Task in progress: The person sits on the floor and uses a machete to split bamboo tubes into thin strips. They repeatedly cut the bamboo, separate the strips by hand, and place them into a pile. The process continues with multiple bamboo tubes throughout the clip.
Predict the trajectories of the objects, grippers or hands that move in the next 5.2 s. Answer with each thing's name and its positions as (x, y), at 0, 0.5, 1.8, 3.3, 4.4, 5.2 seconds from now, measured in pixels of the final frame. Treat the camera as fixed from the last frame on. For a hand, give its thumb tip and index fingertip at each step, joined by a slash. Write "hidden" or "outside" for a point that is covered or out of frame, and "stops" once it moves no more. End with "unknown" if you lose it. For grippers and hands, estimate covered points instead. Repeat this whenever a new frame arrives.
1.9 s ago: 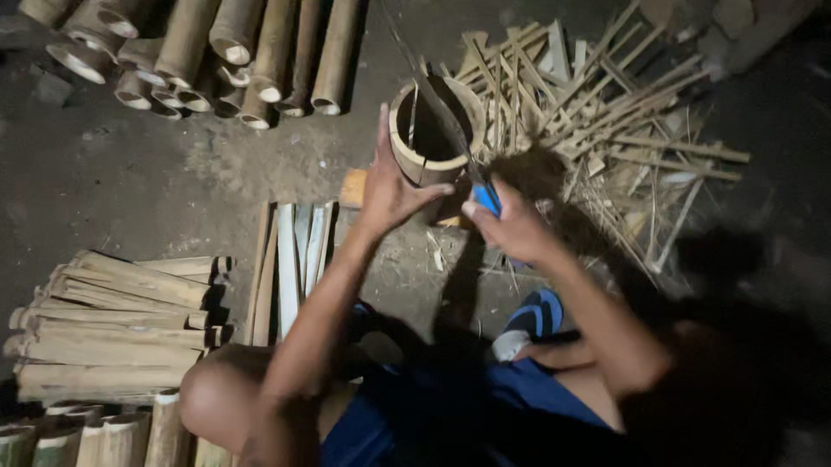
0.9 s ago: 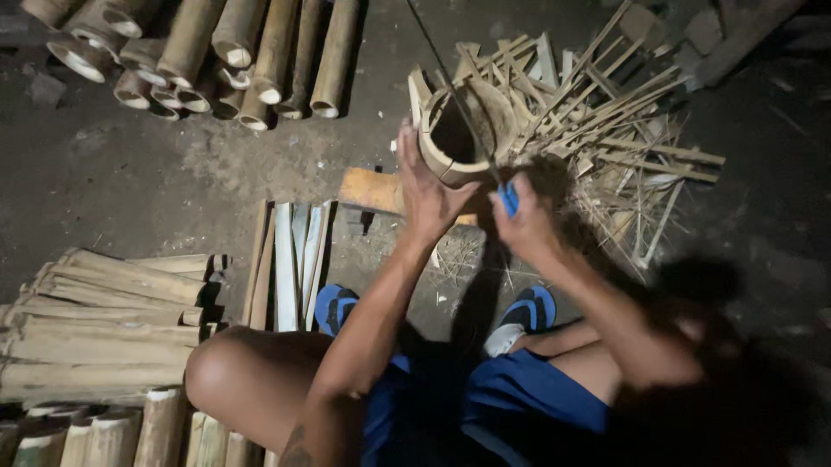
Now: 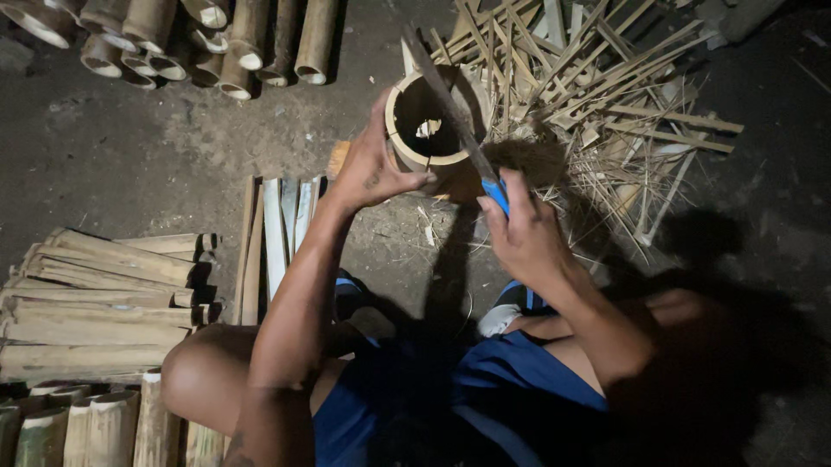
machete with blue handle: (460, 130) (449, 113) (486, 122) (459, 93) hidden hidden
wide tan bamboo tube: (436, 132) (429, 119) (450, 116) (447, 104) (428, 89) (432, 122)
left hand: (431, 181)/(392, 84) (426, 170)/(383, 68) (471, 161)/(396, 78) (458, 155)/(392, 91) (428, 129)/(372, 53) (492, 67)/(493, 41)
right hand: (487, 202)/(497, 177) (473, 182)/(489, 162) (493, 208)/(505, 192) (473, 165)/(485, 146) (457, 123)/(469, 66) (469, 112)/(517, 66)

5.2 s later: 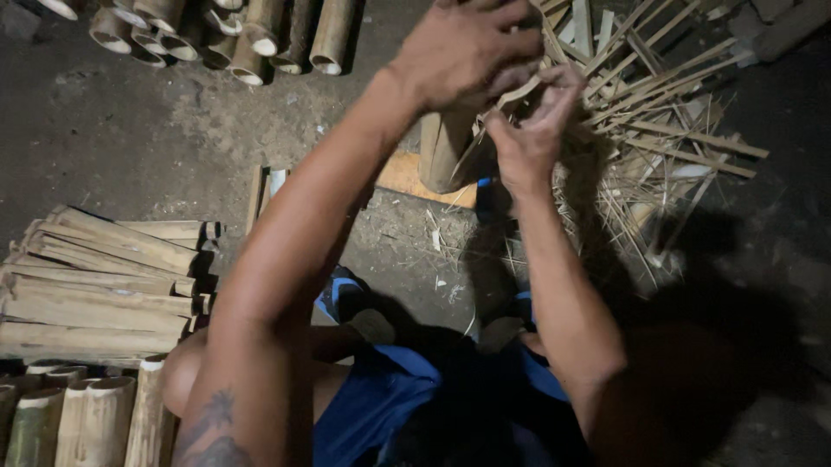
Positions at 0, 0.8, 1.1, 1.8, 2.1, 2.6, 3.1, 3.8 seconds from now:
wide tan bamboo tube: (454, 123) (458, 113) (414, 81) (359, 119) (387, 117) (435, 138) (443, 97) (372, 115)
bunch of split bamboo strips: (491, 130) (507, 158) (535, 187) (558, 188) (460, 205) (494, 183) (463, 149) (536, 214)
left hand: (524, 70)/(527, 41) (528, 58)/(534, 31) (419, 3)/outside (295, 28)/(276, 10) (364, 55)/(342, 24) (465, 36)/(457, 28) (467, 59)/(468, 49) (311, 39)/(325, 27)
right hand: (495, 115)/(551, 70) (518, 151)/(546, 141) (561, 186)/(584, 184) (561, 170)/(571, 170) (432, 238)/(436, 224) (500, 166)/(518, 161) (455, 127)/(463, 93) (526, 182)/(552, 171)

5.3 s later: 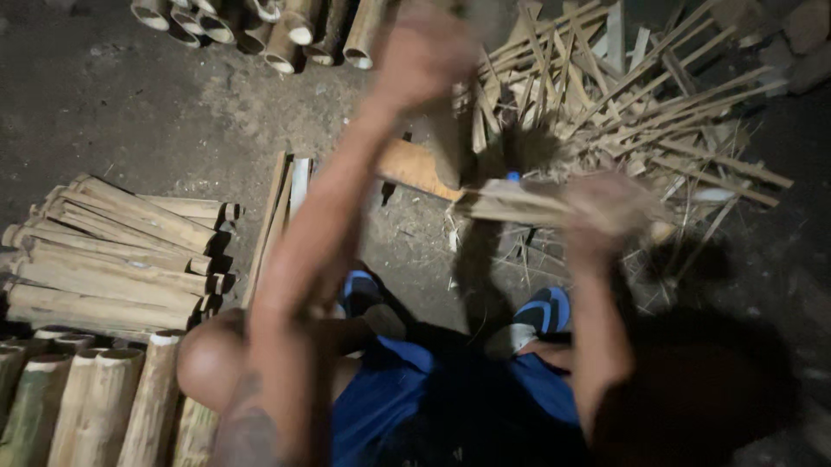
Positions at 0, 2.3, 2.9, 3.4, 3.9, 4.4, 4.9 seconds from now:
wide tan bamboo tube: (449, 123) (195, 110) (359, 132) (480, 132) (405, 99) (380, 101) (120, 147)
bunch of split bamboo strips: (539, 208) (315, 221) (309, 239) stops
curved bamboo slat: hidden hidden hidden hidden (525, 196) (553, 183) (471, 173)
left hand: (473, 59)/(473, 52) (175, 50)/(152, 50) (366, 62)/(336, 52) (547, 71)/(526, 64) outside (341, 28)/outside outside
right hand: (553, 182)/(595, 170) (353, 130)/(352, 138) (377, 130)/(376, 103) (522, 88)/(524, 82) (555, 180)/(585, 177) (620, 176)/(607, 162) (556, 124)/(555, 113)

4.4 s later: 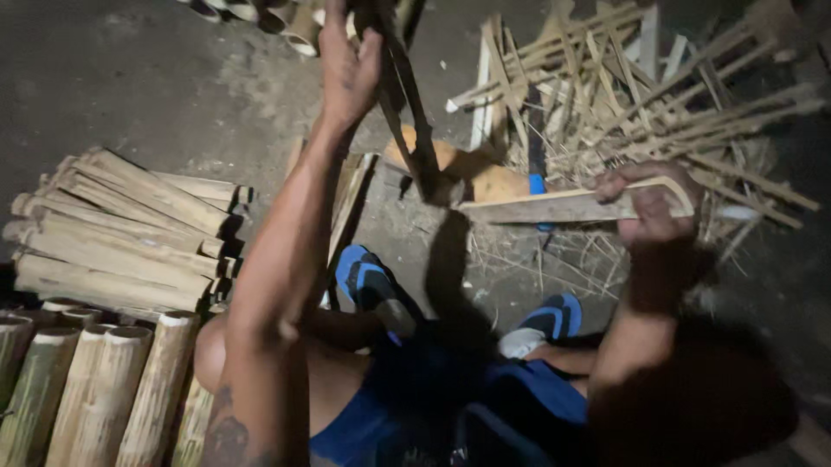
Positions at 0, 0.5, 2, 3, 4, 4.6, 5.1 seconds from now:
machete with blue handle: (535, 149) (535, 149) (535, 149) (535, 149) (535, 149) (571, 158) (590, 147)
wide tan bamboo tube: (400, 104) (138, 133) hidden hidden hidden hidden hidden
long greenish-tan bamboo tube: (374, 22) (374, 22) (374, 22) (374, 22) outside (490, 81) (519, 128)
curved bamboo slat: (571, 205) (472, 176) outside hidden hidden outside outside
left hand: (365, 26)/outside (12, 92)/outside (594, 288)/(606, 274) (442, 118)/(441, 109) outside (508, 102)/(454, 33) (529, 160)/(497, 67)
right hand: (643, 205)/(631, 188) (582, 136)/(582, 124) (725, 288)/(752, 285) (463, 140)/(460, 138) (516, 140)/(521, 134) (556, 202)/(565, 187) (582, 226)/(609, 189)

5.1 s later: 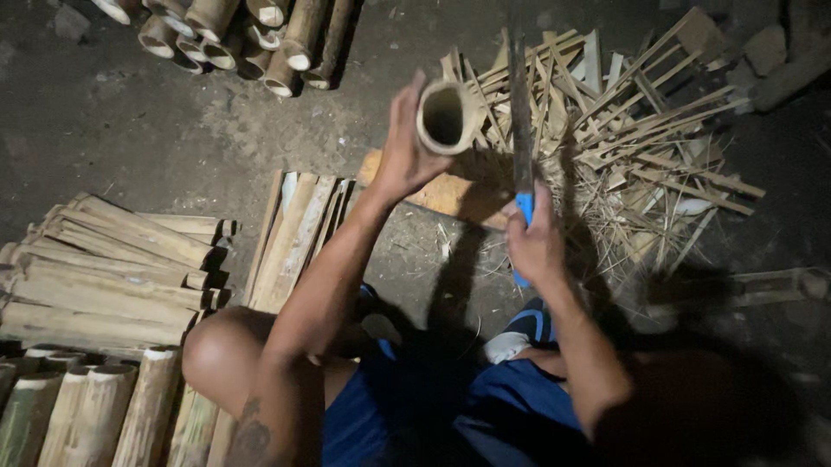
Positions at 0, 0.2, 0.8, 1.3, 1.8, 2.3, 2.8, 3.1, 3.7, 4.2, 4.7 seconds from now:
machete with blue handle: (522, 143) (497, 145) (461, 102) (509, 37) (478, 38) (521, 41) (594, 68) (515, 42) (553, 15) (537, 1) (539, 15)
long greenish-tan bamboo tube: (452, 127) (454, 130) (454, 111) (451, 69) (444, 72) (483, 50) (464, 93) (459, 102) (465, 75) (455, 53) (485, 51)
left hand: (464, 154)/(420, 72) (459, 166)/(430, 92) (469, 140)/(439, 61) (482, 107)/outside (471, 70)/outside (517, 85)/outside (478, 125)/(464, 18) (463, 134)/(463, 26) (471, 116)/outside (471, 97)/outside (506, 76)/outside
right hand: (521, 210)/(537, 173) (496, 206)/(504, 196) (468, 172)/(479, 160) (496, 99)/(524, 69) (463, 105)/(473, 116) (519, 96)/(540, 85) (561, 172)/(580, 107) (527, 144)/(538, 96) (549, 121)/(553, 108) (522, 77)/(539, 54) (528, 88)/(534, 96)

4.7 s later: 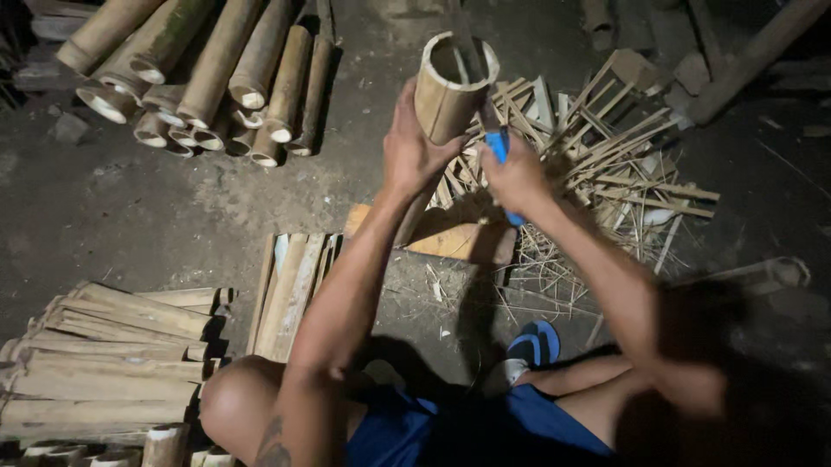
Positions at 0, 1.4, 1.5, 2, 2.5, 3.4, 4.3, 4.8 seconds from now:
machete with blue handle: (480, 91) (486, 123) (487, 121) (535, 94) (498, 116) (492, 158) (502, 119) (466, 124)
long greenish-tan bamboo tube: (441, 123) (437, 166) (437, 165) (434, 131) (461, 136) (440, 170) (437, 144) (434, 139)
left hand: (462, 141)/(411, 76) (443, 195)/(422, 105) (446, 194)/(418, 104) (444, 178)/(405, 83) (484, 164)/(428, 94) (438, 202)/(427, 115) (449, 186)/(416, 90) (458, 178)/(403, 106)
right hand: (483, 148)/(491, 153) (498, 184)/(504, 144) (498, 192)/(497, 148) (524, 145)/(527, 132) (491, 174)/(499, 174) (507, 208)/(508, 168) (505, 181)/(514, 166) (467, 165)/(486, 136)

